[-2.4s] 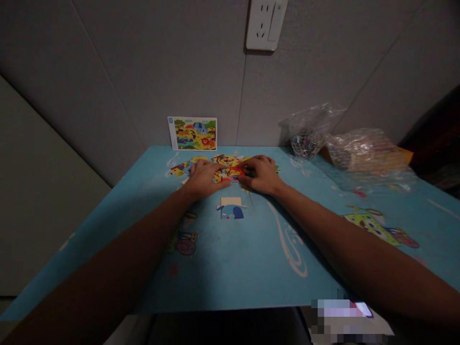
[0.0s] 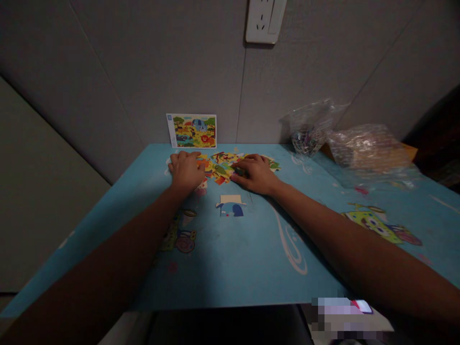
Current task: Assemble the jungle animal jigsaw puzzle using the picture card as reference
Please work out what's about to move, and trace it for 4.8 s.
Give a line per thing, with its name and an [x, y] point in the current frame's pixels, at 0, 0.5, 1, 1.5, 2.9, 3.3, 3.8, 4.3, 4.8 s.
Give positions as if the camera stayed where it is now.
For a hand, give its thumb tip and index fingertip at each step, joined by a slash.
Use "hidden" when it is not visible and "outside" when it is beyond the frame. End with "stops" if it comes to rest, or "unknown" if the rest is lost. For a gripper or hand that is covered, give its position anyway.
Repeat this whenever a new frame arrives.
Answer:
blue and yellow elephant body puzzle piece: hidden hidden hidden hidden hidden hidden hidden [247, 182] [244, 196]
yellow and green puzzle piece: [222, 172] [223, 173] [208, 158] hidden hidden hidden hidden hidden hidden
green and teal pond puzzle piece: hidden hidden [229, 170] [231, 170] [250, 165] [266, 163] hidden hidden hidden
left hand: [202, 163]/[201, 155] [226, 182]/[223, 168] [206, 164]/[205, 154] [228, 181]/[227, 157] [227, 180]/[229, 163] [229, 185]/[230, 174] [232, 211]/[232, 197] [237, 175]/[235, 167] [237, 195]/[229, 190]
right hand: [232, 177]/[232, 167] [233, 175]/[232, 165] [234, 179]/[233, 164] [240, 171]/[235, 157] [248, 168]/[252, 149] [263, 163]/[277, 153] [267, 183]/[269, 165] [252, 187]/[248, 170] [249, 185]/[255, 191]

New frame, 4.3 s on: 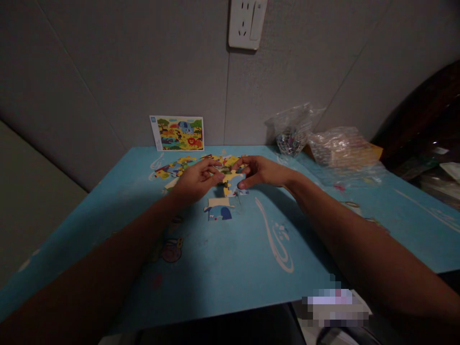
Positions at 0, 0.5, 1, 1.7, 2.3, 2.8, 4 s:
blue and yellow elephant body puzzle piece: [234, 184] [231, 199] [227, 237] [222, 235] stops
left hand: [224, 178]/[222, 169] [225, 198]/[216, 193] [218, 204]/[217, 199] [219, 210]/[217, 200] [220, 217]/[215, 201] [219, 218]/[214, 201] [218, 214]/[215, 201]
right hand: [239, 189]/[235, 172] [236, 187]/[242, 193] [233, 228]/[245, 225] [232, 226]/[248, 217] [229, 232]/[246, 221] stops

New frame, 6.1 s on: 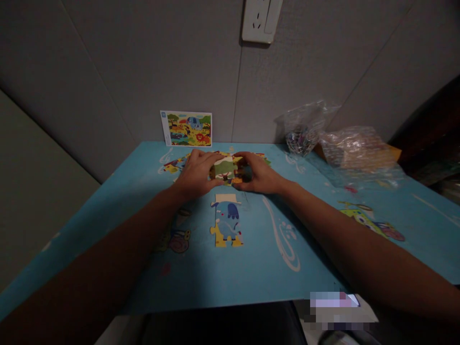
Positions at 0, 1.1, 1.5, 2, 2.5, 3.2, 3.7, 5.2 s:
yellow puzzle piece with dark animal markings: hidden hidden hidden [233, 169] [230, 163] [209, 151] hidden hidden
left hand: [222, 182]/[223, 158] [218, 179]/[223, 164] [218, 179]/[230, 163] [221, 173]/[231, 164] [223, 169]/[228, 158] [207, 161]/[209, 141] unknown
right hand: [236, 185]/[233, 157] [235, 186]/[237, 169] [235, 186]/[240, 173] [234, 184]/[236, 168] [234, 168]/[235, 151] [240, 164]/[244, 153] [247, 161]/[253, 146] [251, 162]/[254, 148]

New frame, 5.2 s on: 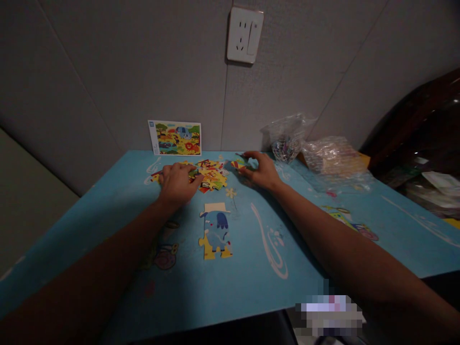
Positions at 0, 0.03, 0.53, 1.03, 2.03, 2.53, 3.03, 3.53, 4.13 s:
green foliage puzzle piece: hidden hidden hidden [238, 166] [252, 169] stops
left hand: [202, 176]/[197, 171] [202, 176]/[197, 170] [201, 172]/[201, 176] [197, 169]/[198, 174] [199, 168]/[198, 172] [206, 172]/[209, 174] [208, 187]/[211, 180] [208, 188]/[207, 171] [209, 188]/[210, 175]
right hand: [240, 170]/[242, 157] [238, 170]/[240, 156] [232, 172]/[235, 156] [234, 172]/[241, 154] [250, 169]/[253, 168] [223, 174]/[225, 154] [210, 192]/[210, 173] [223, 180]/[223, 164] [223, 180]/[224, 168]

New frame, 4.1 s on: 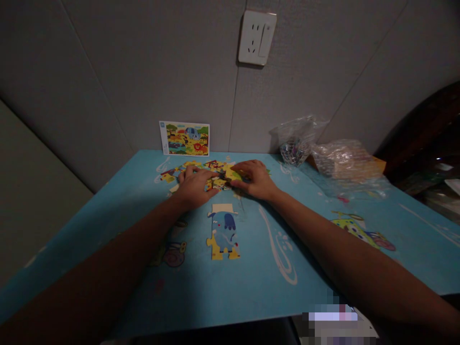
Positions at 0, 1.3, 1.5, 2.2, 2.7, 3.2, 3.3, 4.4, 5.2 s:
left hand: [217, 189]/[218, 176] [214, 187]/[215, 167] [209, 187]/[212, 169] [201, 180]/[207, 175] [193, 174]/[205, 168] [195, 170]/[201, 164] [199, 169]/[203, 165] [202, 179]/[199, 172] [209, 180]/[202, 165]
right hand: [230, 181]/[231, 169] [238, 171]/[239, 165] [232, 176]/[235, 170] [229, 183]/[229, 181] [227, 184]/[227, 178] [226, 191]/[225, 178] [223, 190]/[222, 171] [226, 182]/[225, 179] [239, 170]/[241, 163]

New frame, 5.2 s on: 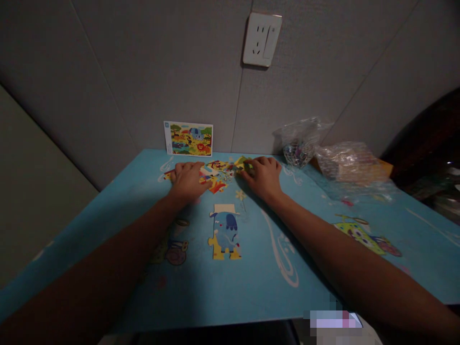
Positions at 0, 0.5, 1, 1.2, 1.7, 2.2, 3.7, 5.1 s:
pink and blue puzzle piece: hidden [220, 172] [228, 175] [240, 168] hidden hidden hidden hidden
yellow puzzle piece with orange animal: hidden hidden [216, 173] [216, 173] [220, 174] [244, 169] hidden hidden
left hand: [212, 181]/[205, 165] [217, 184]/[214, 165] [221, 184]/[219, 162] [219, 183]/[216, 161] [222, 186]/[223, 163] [221, 191]/[208, 178] [191, 174]/[187, 169] [229, 251]/[238, 197]
right hand: [242, 170]/[244, 164] [226, 186]/[225, 165] [229, 182]/[226, 166] [236, 174]/[241, 162] [226, 188]/[222, 165] [242, 171]/[245, 168] [223, 190]/[222, 190] [245, 222]/[254, 219]

